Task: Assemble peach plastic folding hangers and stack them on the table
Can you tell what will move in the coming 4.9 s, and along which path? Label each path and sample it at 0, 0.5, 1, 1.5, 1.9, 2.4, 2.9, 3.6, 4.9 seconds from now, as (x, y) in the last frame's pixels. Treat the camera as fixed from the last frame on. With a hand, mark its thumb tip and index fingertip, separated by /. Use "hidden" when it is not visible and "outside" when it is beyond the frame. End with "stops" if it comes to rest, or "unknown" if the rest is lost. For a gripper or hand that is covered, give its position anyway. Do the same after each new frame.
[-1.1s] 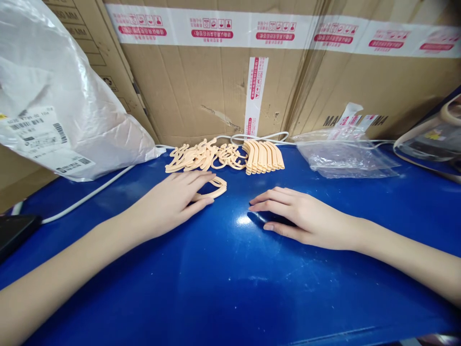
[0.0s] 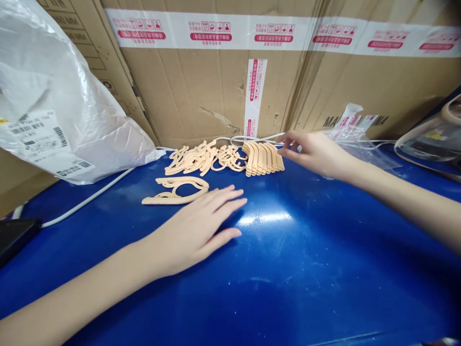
long curved peach hanger arm: hidden hidden (277, 155) (276, 152) (245, 212) (246, 219) (248, 218) (261, 234) (257, 230)
long curved peach hanger arm: hidden hidden (281, 157) (285, 156) (248, 182) (256, 199) (249, 212) (260, 226) (256, 223)
left hand: (239, 229)/(246, 202) (242, 234)/(252, 211) (240, 236)/(251, 212) (239, 233)/(249, 206) (227, 210)/(228, 188) (226, 211)/(230, 196) (229, 214)/(232, 199) (237, 240)/(219, 239) (232, 233)/(216, 238)
right hand: (279, 153)/(277, 147) (270, 150)/(276, 144) (274, 151)/(278, 141) (269, 148)/(265, 134) (245, 201)/(238, 199) (245, 219)/(262, 211) (246, 233)/(268, 222) (270, 250)/(275, 231) (241, 159)/(242, 158)

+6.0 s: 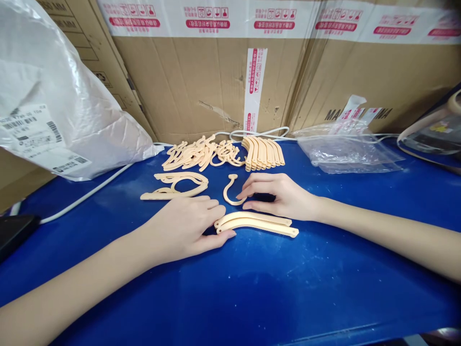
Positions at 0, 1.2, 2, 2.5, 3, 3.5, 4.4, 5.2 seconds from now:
peach plastic hanger hook: (227, 192) (224, 196) (221, 200) stops
short peach hanger clip pieces: hidden hidden hidden (170, 160) (170, 150) (171, 135) (233, 184) (235, 183)
left hand: (233, 232)/(210, 232) (237, 238)/(210, 232) (167, 153)/(162, 157) (168, 163)/(164, 160) unknown
right hand: (246, 207)/(239, 203) (247, 200)/(238, 203) (246, 201)/(236, 204) (245, 201)/(237, 204) (246, 201)/(237, 203) (245, 201)/(237, 202) (248, 193)/(243, 168) (249, 183)/(243, 179)

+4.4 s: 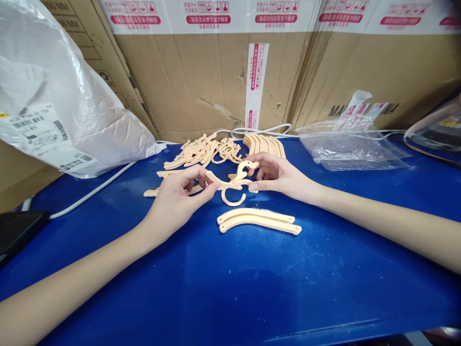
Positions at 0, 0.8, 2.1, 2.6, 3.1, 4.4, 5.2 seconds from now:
short peach hanger clip pieces: (233, 180) (236, 180) (236, 185) (238, 188) (235, 189) (257, 188) (260, 189)
left hand: (219, 183)/(215, 189) (224, 187)/(218, 164) (227, 192)/(222, 192) (225, 189)/(223, 189) (226, 192)/(224, 188) (224, 200)/(224, 203) (236, 229)/(244, 228)
right hand: (249, 189)/(243, 164) (249, 179)/(244, 176) (249, 174)/(241, 176) (246, 181)/(242, 183) (246, 182)/(248, 185) (269, 183)/(263, 183) (271, 197)/(259, 187)

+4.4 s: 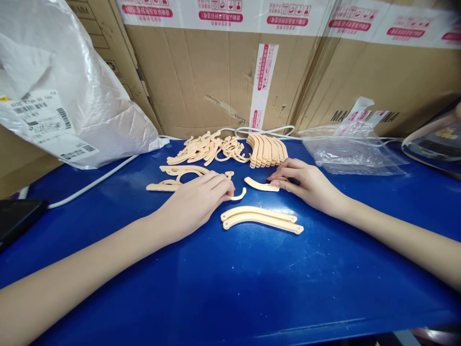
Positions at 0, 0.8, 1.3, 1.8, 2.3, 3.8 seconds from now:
long curved peach hanger arm: (262, 220) (262, 220) (262, 220) (262, 220) (263, 222) (275, 234)
long curved peach hanger arm: (259, 211) (259, 211) (259, 211) (259, 211) (258, 209) (222, 205)
peach plastic hanger hook: (232, 194) (243, 191) (267, 231) (277, 174) (282, 176) (283, 186)
left hand: (231, 195)/(230, 199) (246, 223)/(252, 224) (261, 293)/(267, 280) (245, 223)/(243, 214) (239, 222)/(226, 226) (236, 203)/(240, 201)
right hand: (275, 182)/(268, 182) (279, 195)/(268, 184) (280, 224)/(263, 220) (280, 190)/(287, 197) (274, 193)/(274, 200) (277, 201)/(272, 202)

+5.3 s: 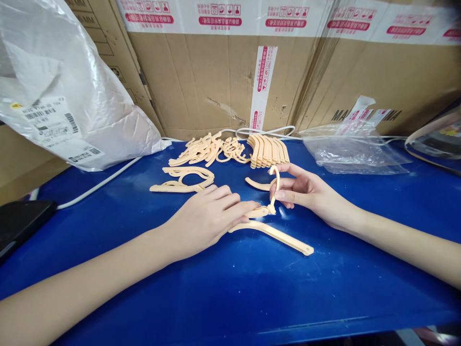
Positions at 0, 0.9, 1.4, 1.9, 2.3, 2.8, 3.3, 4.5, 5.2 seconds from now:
long curved peach hanger arm: (241, 216) (247, 219) (250, 221) (251, 213) (246, 208) (249, 212) stops
left hand: (248, 218)/(257, 205) (244, 216)/(252, 208) (252, 222)/(252, 211) (248, 217)/(255, 201) (248, 214)/(249, 201) (249, 217)/(251, 205) (248, 220)/(249, 208) (246, 218)/(247, 208) (247, 216)/(244, 209)
right hand: (274, 196)/(271, 175) (273, 199)/(273, 177) (272, 198)/(271, 176) (275, 190)/(274, 170) (277, 189)/(275, 169) (275, 193)/(278, 175) (272, 196)/(280, 179) (274, 195)/(284, 177) (277, 196)/(280, 174)

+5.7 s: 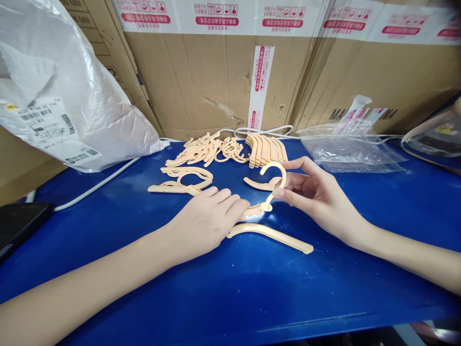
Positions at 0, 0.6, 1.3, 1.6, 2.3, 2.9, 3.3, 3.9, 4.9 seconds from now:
long curved peach hanger arm: (247, 212) (247, 211) (241, 201) (247, 206) (242, 203) (248, 215) (251, 220) (249, 215) (250, 214)
peach plastic hanger hook: (279, 182) (279, 182) (282, 190) (282, 192) (290, 183) (284, 190) (284, 195) (284, 195) (277, 191)
left hand: (242, 213)/(244, 207) (247, 215)/(241, 207) (242, 205)/(236, 198) (241, 210)/(243, 201) (242, 207)/(242, 204) (247, 218)/(249, 211) (248, 222)/(251, 215) (246, 220)/(249, 215) (245, 218)/(249, 208)
right hand: (274, 192)/(280, 172) (274, 189)/(280, 174) (268, 194)/(272, 187) (274, 193)/(271, 183) (284, 185)/(275, 172) (278, 197)/(263, 179) (280, 202)/(257, 183) (282, 201)/(257, 182) (273, 194)/(279, 195)

